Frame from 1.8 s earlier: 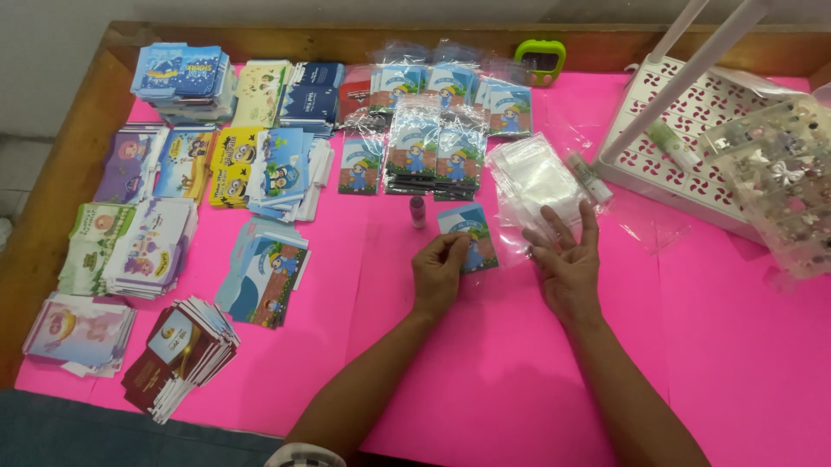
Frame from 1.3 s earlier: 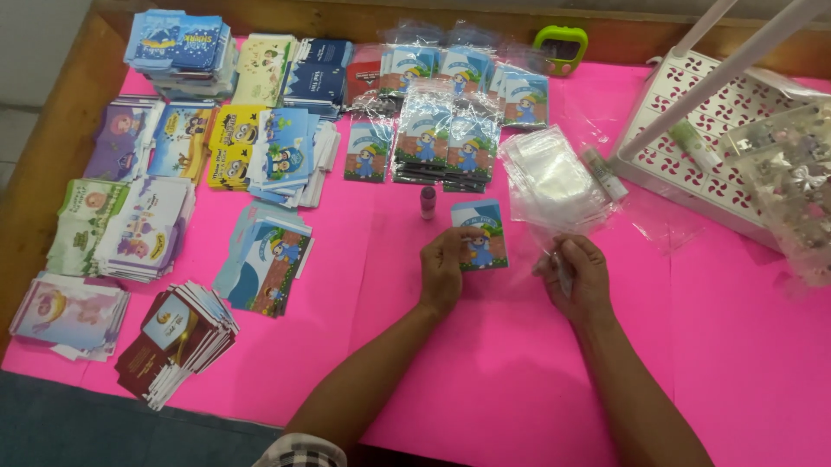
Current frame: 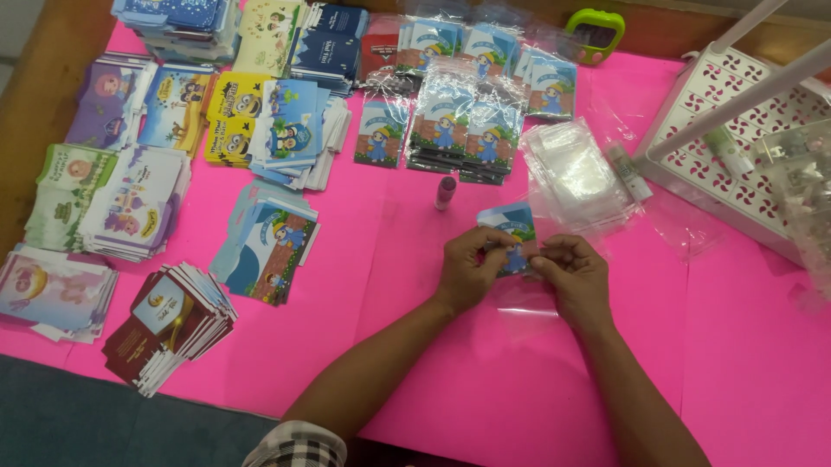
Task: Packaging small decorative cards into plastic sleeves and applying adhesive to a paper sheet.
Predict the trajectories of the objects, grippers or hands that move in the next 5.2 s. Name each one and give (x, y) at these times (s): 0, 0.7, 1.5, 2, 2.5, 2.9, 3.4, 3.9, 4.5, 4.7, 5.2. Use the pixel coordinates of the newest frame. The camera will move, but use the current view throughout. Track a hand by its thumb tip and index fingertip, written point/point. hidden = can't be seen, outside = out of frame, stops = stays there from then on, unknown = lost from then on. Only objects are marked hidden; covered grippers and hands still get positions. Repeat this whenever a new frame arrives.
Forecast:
blue cartoon card envelope: (509, 237) (509, 247) (483, 273) (483, 275) (486, 274) (486, 279) (492, 276) (491, 282) (491, 282) (495, 286) (497, 285)
clear plastic sleeve: (526, 288) (521, 299) (483, 286) (485, 291) (483, 283) (484, 283) (492, 276) (492, 280) (491, 279) (495, 284) (497, 283)
left hand: (504, 246)/(512, 240) (493, 235)/(497, 212) (475, 245)/(487, 236) (479, 248)/(478, 246) (487, 259)/(485, 244) (487, 256)/(480, 248) (483, 247)/(482, 245) (487, 256)/(478, 252) (489, 256)/(485, 250) stops
right hand: (530, 260)/(544, 242) (527, 271)/(530, 239) (487, 275)/(491, 239) (490, 280)/(501, 225) (496, 279)/(507, 229) (495, 283)/(506, 231) (489, 280)/(489, 271) (488, 281)/(483, 253) (485, 289)/(480, 267) (490, 283)/(485, 264) (492, 272)/(489, 257)

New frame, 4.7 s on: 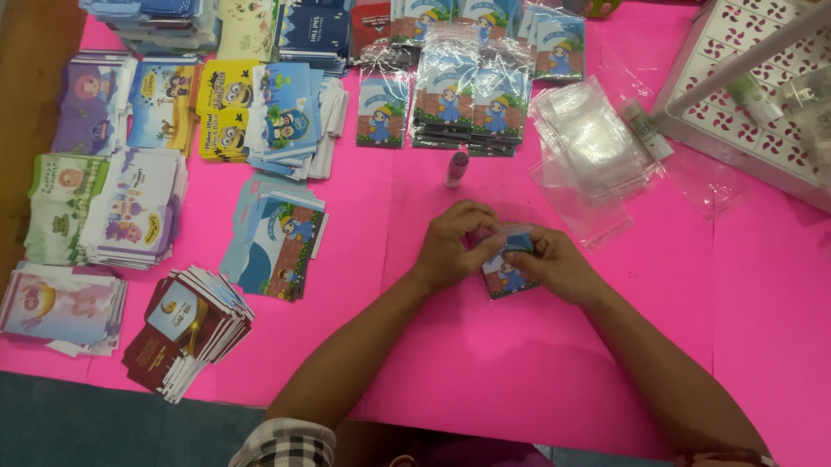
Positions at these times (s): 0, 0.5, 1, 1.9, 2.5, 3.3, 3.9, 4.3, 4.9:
blue cartoon card envelope: (509, 262) (511, 261) (508, 257) (383, 111) (388, 113) (382, 119) stops
clear plastic sleeve: (509, 259) (511, 258) (508, 254) (383, 107) (387, 110) (382, 116) stops
blue cartoon card with white back: (275, 245) (275, 245) (275, 245) (275, 245) (275, 245) (284, 234) (461, 296) (456, 254) (457, 254)
left hand: (503, 235)/(499, 230) (501, 234)/(503, 226) (501, 234)/(490, 189) (368, 112)/(357, 91) (383, 117)/(373, 107) (316, 244)/(310, 220) (439, 269)/(452, 237) (441, 219)/(444, 201) (459, 185)/(453, 162)
right hand: (503, 259)/(496, 240) (504, 247)/(499, 233) (514, 241)/(516, 228) (513, 238)/(511, 210) (509, 241)/(508, 213) (506, 246)/(502, 223) (520, 238)/(513, 208) (503, 252)/(512, 215) (502, 255)/(499, 234)

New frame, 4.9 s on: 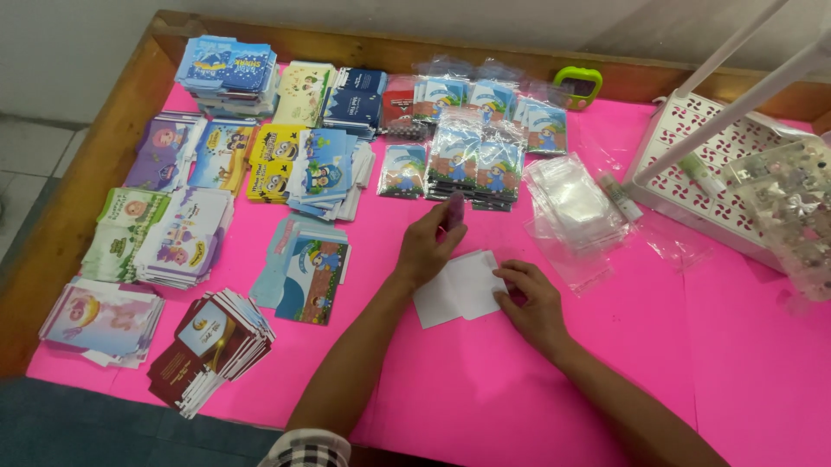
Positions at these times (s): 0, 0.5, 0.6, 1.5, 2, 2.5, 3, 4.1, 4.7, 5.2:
purple glue stick: (453, 214) (449, 228) (454, 231) (473, 241) (453, 248) (488, 270) (493, 287) (486, 266) (467, 226) (451, 195)
left hand: (463, 228)/(459, 209) (454, 234)/(449, 212) (457, 232)/(455, 214) (478, 246)/(484, 224) (454, 253)/(465, 240) (502, 274)/(506, 258) (509, 293)/(512, 278) (489, 264)/(495, 253) (479, 235)/(482, 226) (440, 209)/(437, 182)
right hand: (499, 293)/(496, 272) (498, 294)/(494, 282) (498, 294)/(493, 282) (497, 294)/(491, 289) (497, 294)/(490, 289) (526, 289)/(525, 249) (526, 290)/(526, 248) (512, 291)/(519, 248) (510, 290)/(517, 249) (500, 290)/(516, 250)

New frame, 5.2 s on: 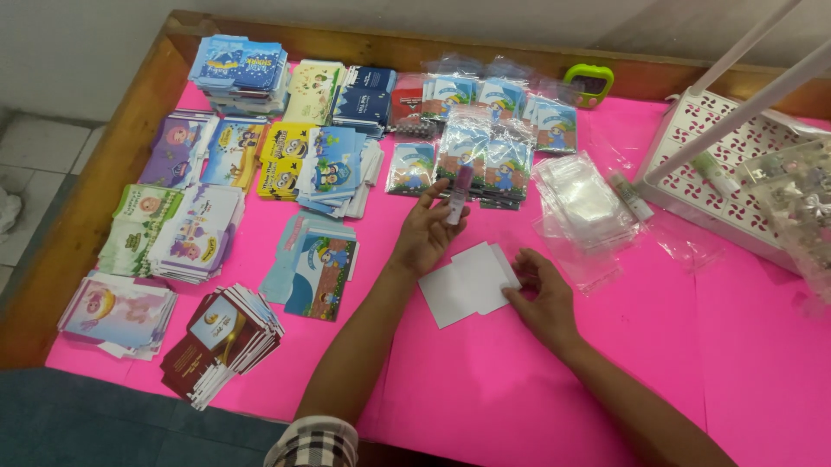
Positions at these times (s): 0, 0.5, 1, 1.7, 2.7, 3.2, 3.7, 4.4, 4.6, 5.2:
purple glue stick: (460, 195) (458, 214) stops
left hand: (448, 209)/(446, 182) (462, 230)/(456, 184) (478, 229)/(458, 186) (497, 263)/(505, 267) (491, 269)/(490, 260) (486, 275)/(487, 240) (479, 271)/(486, 255) (452, 278)/(459, 268) (454, 283)/(451, 257) (428, 294)/(417, 274)
right hand: (508, 291)/(524, 251) (509, 290)/(519, 251) (509, 292)/(517, 253) (507, 288)/(517, 253) (505, 286)/(501, 283) (506, 285)/(495, 281) (505, 287)/(495, 275) stops

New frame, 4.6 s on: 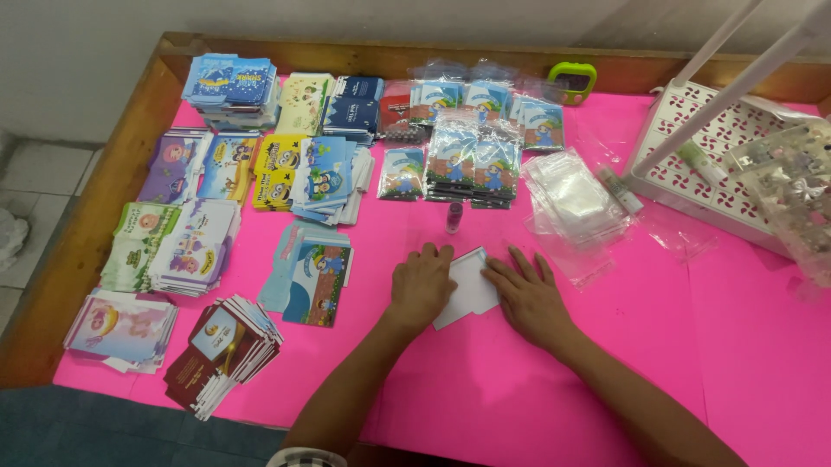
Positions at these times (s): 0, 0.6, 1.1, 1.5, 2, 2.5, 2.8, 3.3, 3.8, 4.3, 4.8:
blue cartoon card with white back: (464, 287) (460, 286) (461, 287) (472, 282) (482, 280) stops
left hand: (449, 284)/(445, 258) (424, 296)/(412, 276) (422, 279)/(420, 272) (441, 243)/(456, 253) (459, 263)/(462, 257) (469, 262)/(464, 254) (469, 262)/(466, 253) (482, 288)/(474, 248) (486, 307)/(480, 246) (489, 311)/(474, 249) (475, 268)/(473, 260)
right hand: (501, 289)/(485, 272) (504, 290)/(486, 272) (499, 290)/(489, 274) (500, 291)/(489, 273) (503, 295)/(495, 271) (522, 279)/(504, 254) (509, 286)/(497, 277) (489, 295)/(496, 278) (498, 287)/(498, 280) (498, 287)/(498, 280) (497, 288)/(494, 269)

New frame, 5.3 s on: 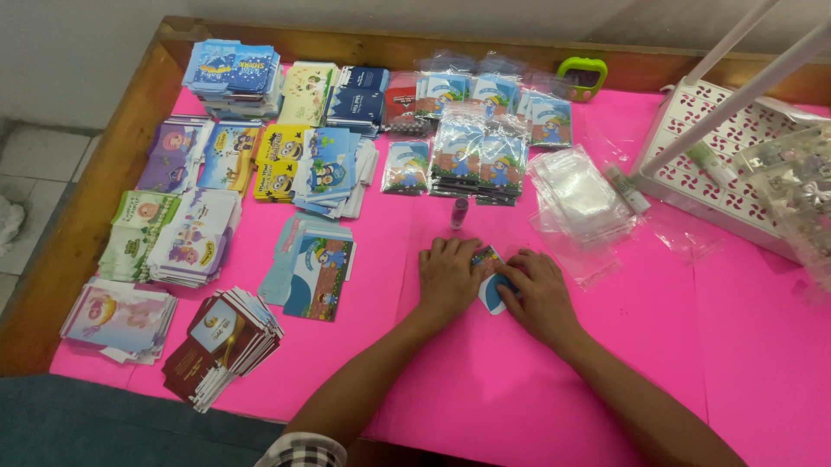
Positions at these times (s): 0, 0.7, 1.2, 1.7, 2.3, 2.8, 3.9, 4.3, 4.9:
blue cartoon card with white back: (491, 279) (491, 282) (501, 285) (510, 273) (491, 243) (484, 241) (489, 247) (490, 245) (496, 246)
clear plastic sleeve: (583, 257) (583, 257) (583, 257) (583, 257) (546, 244) (534, 261) (502, 292) stops
left hand: (485, 266)/(479, 247) (488, 265)/(485, 250) (503, 264)/(496, 244) (491, 259)/(499, 245) (481, 254)/(491, 249) (469, 253)/(484, 249) (486, 255)/(483, 254) (480, 243)/(488, 256) (499, 252)/(493, 258)
right hand: (499, 286)/(499, 269) (499, 286)/(498, 267) (508, 281)/(512, 262) (522, 272)/(523, 272) (521, 271)/(514, 261) (532, 276)/(524, 269) (512, 269)/(518, 243) (516, 268)/(516, 257) (540, 251)/(534, 249)

